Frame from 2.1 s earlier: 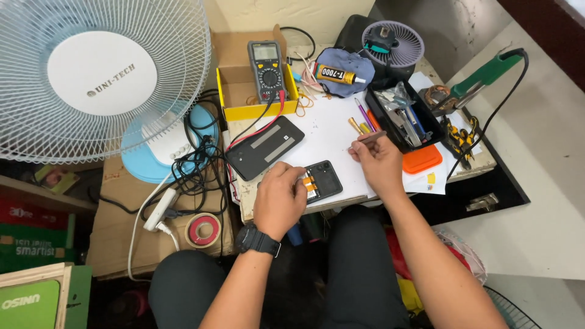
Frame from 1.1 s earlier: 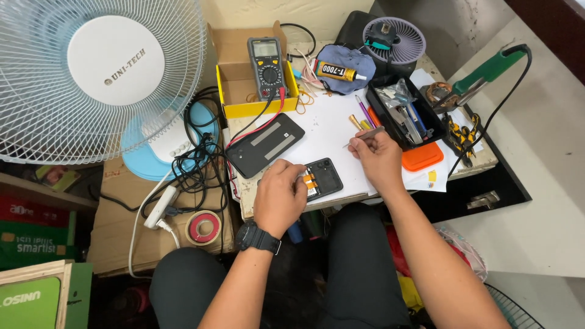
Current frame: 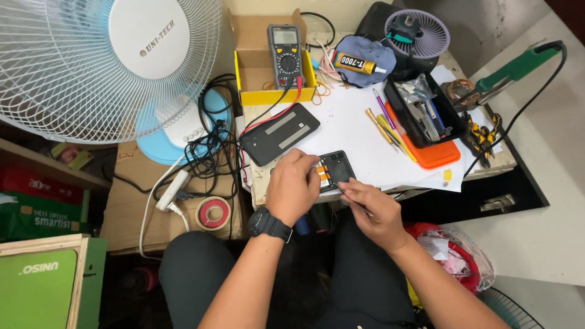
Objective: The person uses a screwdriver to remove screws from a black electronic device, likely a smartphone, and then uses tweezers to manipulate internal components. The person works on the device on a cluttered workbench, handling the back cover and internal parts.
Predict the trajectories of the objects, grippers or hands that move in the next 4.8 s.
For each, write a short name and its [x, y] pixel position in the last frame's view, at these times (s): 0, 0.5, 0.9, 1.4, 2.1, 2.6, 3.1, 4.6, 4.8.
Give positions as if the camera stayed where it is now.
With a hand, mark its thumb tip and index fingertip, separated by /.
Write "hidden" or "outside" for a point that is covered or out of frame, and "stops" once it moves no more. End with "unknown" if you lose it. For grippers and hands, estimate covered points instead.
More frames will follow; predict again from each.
metal tweezers: [358, 198] [356, 202] [359, 203] [361, 204] [374, 147] [362, 147] stops
gold precision screwdriver: [380, 127] [380, 127] [380, 127] [380, 127] [380, 127] [379, 119] [388, 123] [351, 167] [358, 164]
left hand: [313, 170]/[318, 161] [313, 170]/[317, 159] [313, 169]/[317, 159] [330, 175]/[319, 158] [330, 178]/[317, 159] [330, 179]/[318, 160] [330, 179]/[318, 159] [323, 183]/[324, 166] [332, 187]/[330, 176]
right hand: [342, 197]/[340, 193] [342, 199]/[339, 196] [342, 199]/[338, 196] [340, 199]/[338, 196] [364, 157]/[368, 156] [380, 136]/[380, 129] [376, 140]/[377, 131] [335, 177]/[342, 172] [334, 171]/[347, 171]

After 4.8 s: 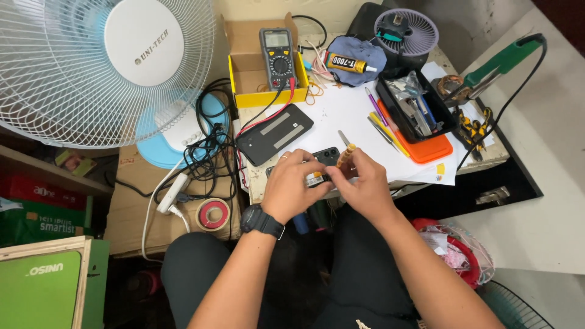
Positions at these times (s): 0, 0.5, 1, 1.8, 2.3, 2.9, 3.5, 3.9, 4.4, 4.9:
metal tweezers: [347, 143] [347, 143] [347, 143] [347, 143] [347, 143] [347, 143] [347, 143] [347, 143] [353, 143] [359, 104]
gold precision screwdriver: [345, 157] [348, 161] [348, 158] [346, 161] [344, 160] [350, 161] [342, 164] [375, 131] [390, 130] [390, 130]
left hand: [328, 184]/[326, 173] [332, 173]/[335, 171] [335, 176]/[336, 171] [324, 184]/[331, 171] [320, 193]/[328, 173] stops
right hand: [329, 168]/[341, 167] [329, 170]/[341, 170] [333, 166]/[345, 127] [334, 168]/[335, 138] [337, 170]/[329, 143] [332, 170]/[329, 148] [327, 173]/[322, 151] [369, 141]/[367, 129] [353, 151]/[352, 136] [356, 108]/[357, 105]

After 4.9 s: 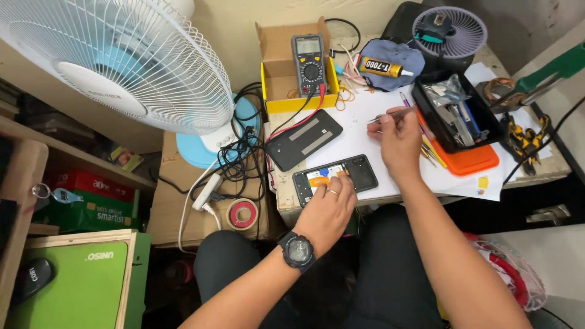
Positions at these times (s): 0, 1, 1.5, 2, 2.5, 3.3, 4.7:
metal tweezers: [389, 116] [400, 107] [383, 110] [379, 110] [376, 110] [367, 115] [391, 170]
right hand: [388, 116]/[389, 111] [382, 118]/[385, 111] [368, 122]/[369, 117] [364, 122]/[365, 118] [362, 120]/[365, 118] [362, 119]/[363, 118] [366, 176]/[365, 170]

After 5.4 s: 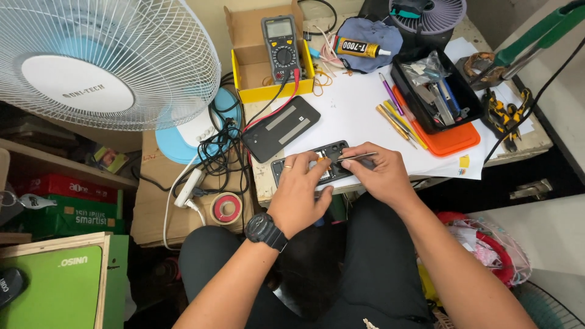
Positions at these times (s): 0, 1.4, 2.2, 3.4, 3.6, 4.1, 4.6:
metal tweezers: [358, 156] [366, 153] [366, 160] [375, 135] stops
gold precision screwdriver: [392, 122] [392, 122] [392, 122] [386, 115] [384, 109] [368, 121] [359, 136]
right hand: [346, 163]/[344, 156] [351, 157]/[351, 149] [347, 161]/[348, 151] [407, 135]/[398, 127] [401, 134]/[390, 126] [363, 142]/[363, 134] [346, 151]/[384, 108]

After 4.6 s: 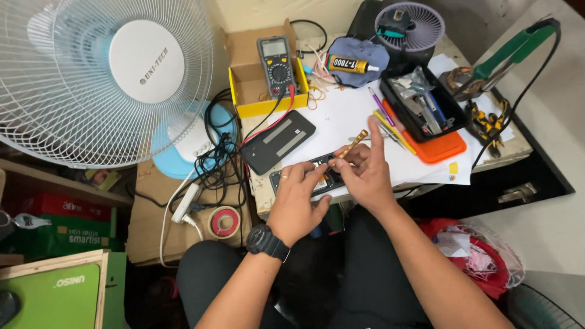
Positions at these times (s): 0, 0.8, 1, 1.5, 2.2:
gold precision screwdriver: [352, 146] [337, 155] [328, 156] [327, 162] [331, 157]
right hand: [340, 161]/[375, 120] [330, 164]/[344, 128] [324, 161]/[319, 132] [327, 156]/[318, 134] [323, 157]/[322, 135]

